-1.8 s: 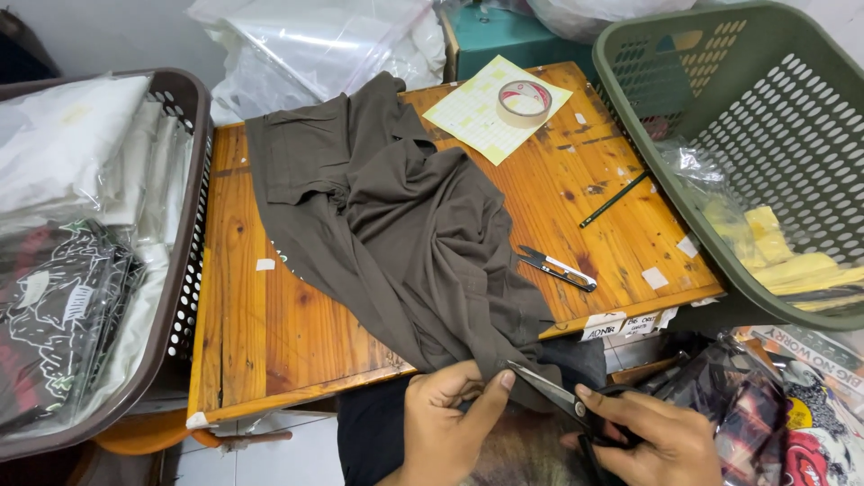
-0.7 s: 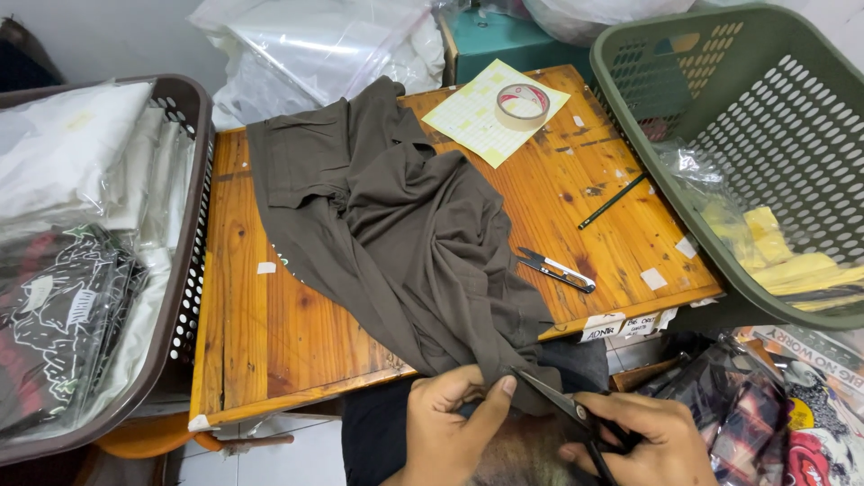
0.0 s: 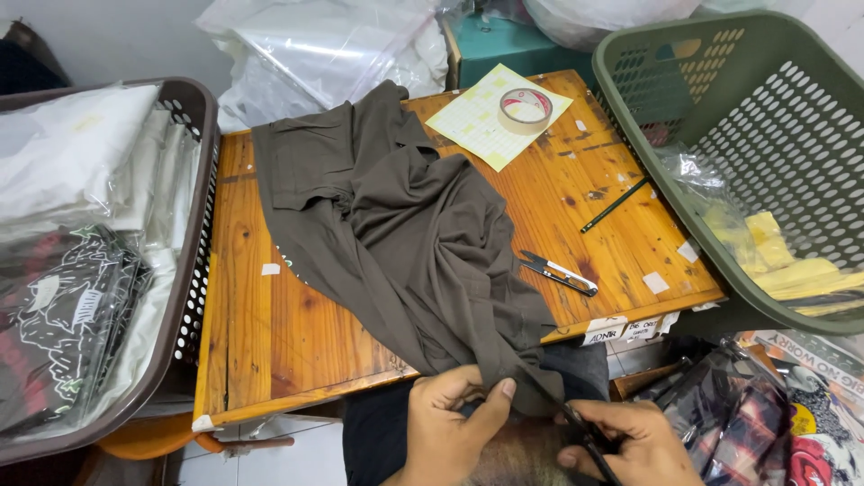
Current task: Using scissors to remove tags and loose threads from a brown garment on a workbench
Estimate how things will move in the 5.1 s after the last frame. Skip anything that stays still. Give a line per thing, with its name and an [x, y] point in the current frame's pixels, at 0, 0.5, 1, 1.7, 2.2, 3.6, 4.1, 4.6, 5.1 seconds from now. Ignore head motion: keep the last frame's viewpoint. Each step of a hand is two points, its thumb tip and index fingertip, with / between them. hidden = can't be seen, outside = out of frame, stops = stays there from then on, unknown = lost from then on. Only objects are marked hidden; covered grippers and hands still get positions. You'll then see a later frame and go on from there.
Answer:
brown T-shirt: [416, 234] [402, 238] [394, 251] [395, 254] [393, 253] [395, 275] [390, 274] [395, 273] [386, 275]
large black-handled scissors: [583, 428] [638, 343] [611, 274] [575, 274] [597, 274] stops
left hand: [508, 383]/[502, 405] [453, 368]/[488, 370] [401, 375]/[393, 347] [434, 378]/[425, 355] [426, 374]/[428, 409] [373, 410]/[363, 403] [396, 449]/[374, 423] [350, 408]/[353, 402] [249, 410]/[250, 419]
right hand: [559, 446]/[553, 422] [636, 363]/[644, 299] [617, 286]/[615, 255] [592, 290]/[589, 240] [475, 322]/[459, 321] [432, 240]/[457, 261] [442, 243]/[448, 257] [450, 258]/[458, 265] [455, 257]/[440, 251]

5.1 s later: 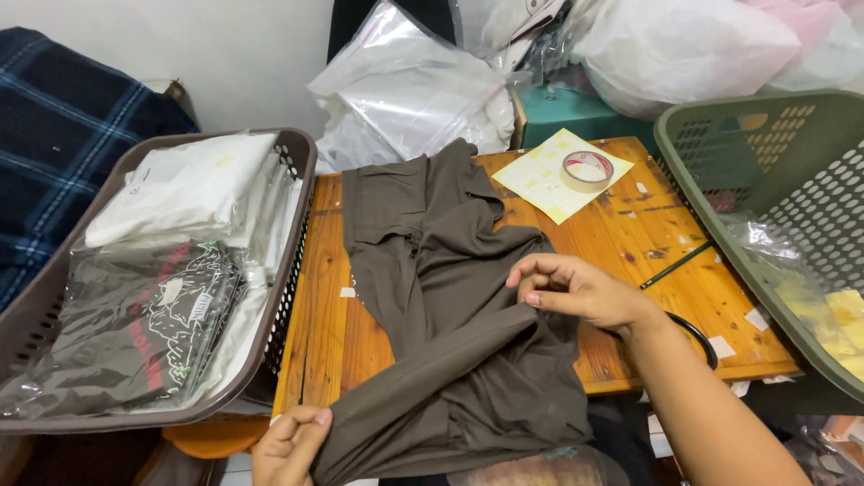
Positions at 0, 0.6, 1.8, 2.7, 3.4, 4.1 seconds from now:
brown T-shirt: [459, 308] [461, 294] [468, 298] [472, 292] [471, 289] [465, 287]
left hand: [327, 415]/[327, 424] [470, 396]/[457, 344] [475, 377]/[468, 412] [486, 410]/[452, 436] outside/[551, 481] [568, 448]/[551, 468]
right hand: [525, 297]/[511, 291] [504, 344]/[487, 323] [563, 338]/[547, 341] [592, 272]/[574, 276] [510, 245]/[498, 247] [594, 428]/[582, 429]

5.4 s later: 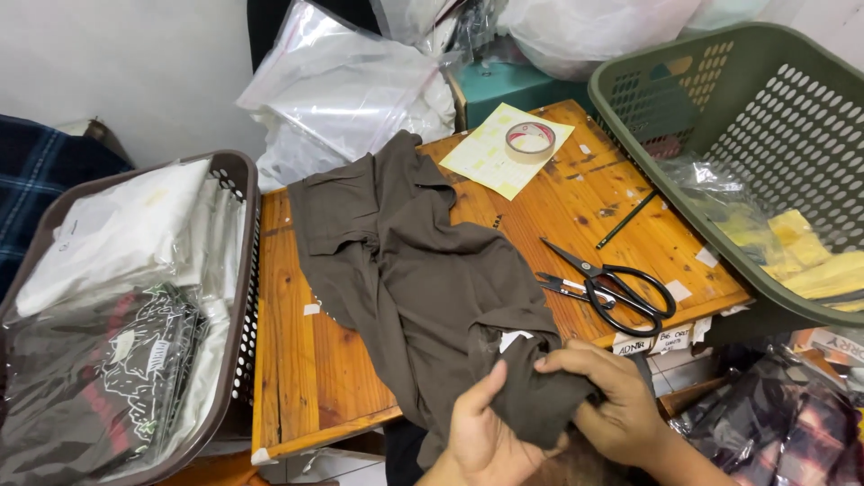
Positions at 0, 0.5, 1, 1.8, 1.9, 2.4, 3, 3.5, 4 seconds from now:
brown T-shirt: [432, 290] [428, 278] [431, 279] [421, 281] [421, 282] [411, 287] [415, 283] stops
large black-handled scissors: [605, 281] [605, 281] [605, 281] [597, 277] [597, 276] [689, 338] [647, 434] [646, 432] [639, 429]
left hand: [505, 363]/[558, 364] [409, 374]/[516, 358] [508, 394]/[495, 357] [502, 395]/[514, 366] [514, 403]/[513, 371] [530, 421]/[528, 382] [556, 426]/[538, 410] [562, 429]/[548, 407] [555, 429]/[536, 403]
right hand: [572, 385]/[541, 368] [602, 367]/[580, 331] [586, 391]/[562, 395] [608, 314]/[603, 255] [624, 304]/[599, 259] [697, 399]/[646, 310] [629, 446]/[628, 405] [632, 458]/[629, 411] [630, 454]/[624, 406]

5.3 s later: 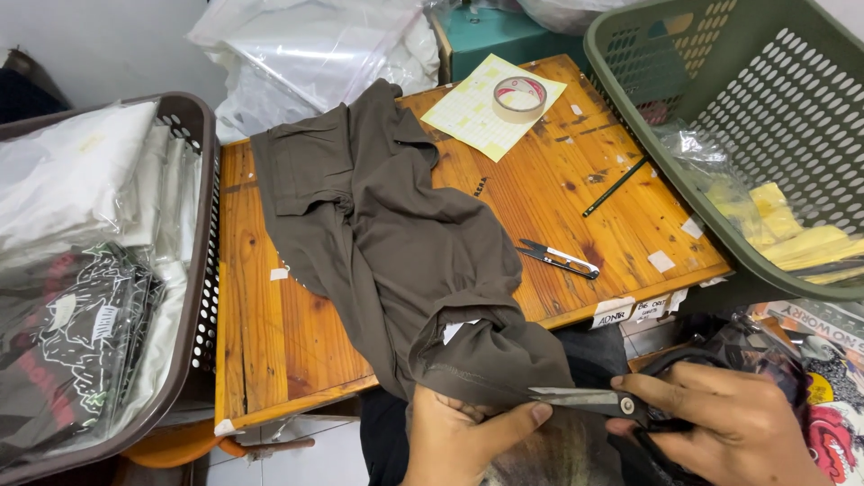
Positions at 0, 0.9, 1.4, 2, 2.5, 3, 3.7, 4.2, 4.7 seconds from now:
large black-handled scissors: [628, 405] [626, 404] [624, 404] [624, 403] [639, 394] [608, 375] [669, 356] [639, 404] [633, 405]
left hand: [547, 403]/[522, 361] [546, 405]/[522, 363] [548, 406]/[522, 362] [548, 406]/[517, 355] [547, 405]/[523, 363] [542, 398]/[530, 360] [524, 380]/[540, 386] [542, 389]/[540, 374] [547, 392]/[542, 383]
right hand: [613, 430]/[619, 385] [642, 432]/[617, 385] [611, 430]/[613, 382] [642, 429]/[619, 384] [614, 423]/[626, 379] [569, 396]/[579, 366] [628, 408]/[640, 326] [622, 444]/[626, 358] [633, 424]/[618, 374]

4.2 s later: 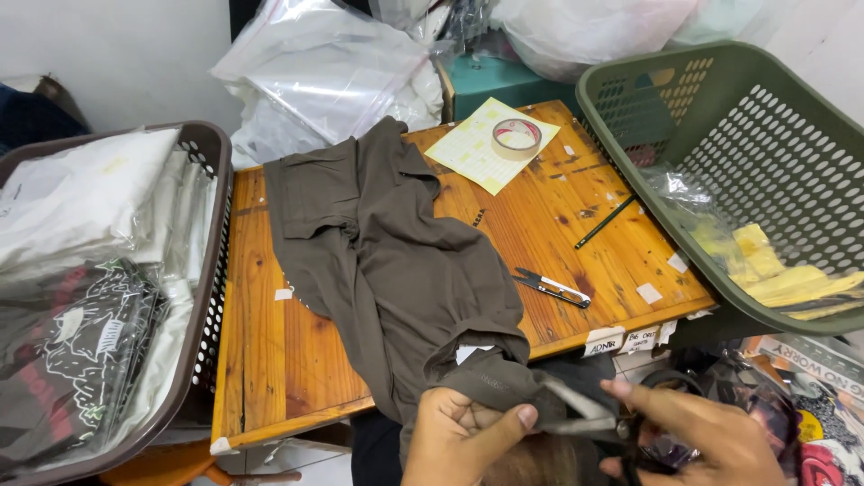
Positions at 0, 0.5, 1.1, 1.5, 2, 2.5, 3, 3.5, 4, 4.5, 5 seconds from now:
large black-handled scissors: [625, 427] [619, 426] [616, 425] [615, 425] [608, 424] [605, 423] [598, 411] stops
left hand: [533, 408]/[531, 393] [537, 409]/[533, 401] [545, 412]/[541, 400] [547, 410]/[544, 396] [540, 409]/[538, 395] [540, 408]/[539, 396] [534, 400]/[534, 400] [528, 398]/[526, 402] [528, 399]/[530, 395] [527, 400]/[527, 400] [507, 390]/[508, 408]
right hand: [610, 466]/[612, 381] [619, 445]/[604, 395] [613, 452]/[601, 395] [603, 457]/[600, 393] [602, 460]/[595, 397] [605, 453]/[592, 397] [597, 440]/[582, 386] [582, 438]/[577, 381] [605, 430]/[584, 383] [607, 430]/[581, 389] [590, 443]/[582, 385]

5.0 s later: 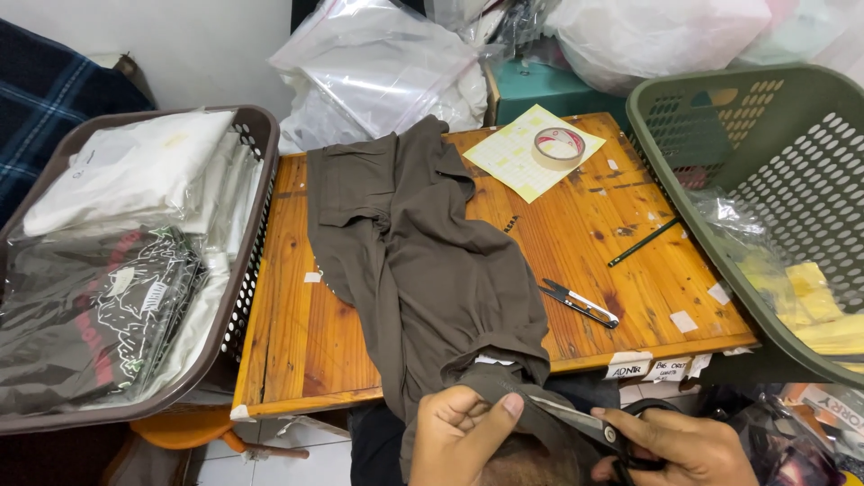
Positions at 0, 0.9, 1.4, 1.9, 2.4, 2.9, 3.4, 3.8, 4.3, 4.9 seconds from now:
large black-handled scissors: [612, 433] [599, 433] [597, 434] stops
left hand: [520, 399]/[519, 417] [524, 406]/[524, 406] [524, 405]/[524, 408] [526, 411]/[524, 415] [526, 411]/[526, 411] [527, 412]/[524, 418] [530, 414]/[524, 417] [529, 411]/[527, 411] [528, 412]/[494, 439] [530, 415]/[527, 410]
right hand: [600, 466]/[599, 405] [582, 460]/[587, 401] [591, 458]/[586, 410] [572, 465]/[582, 407] [596, 450]/[585, 411] [578, 463]/[586, 411] [587, 455]/[583, 416] [608, 452]/[586, 415] [578, 458]/[578, 416] [577, 465]/[579, 417]

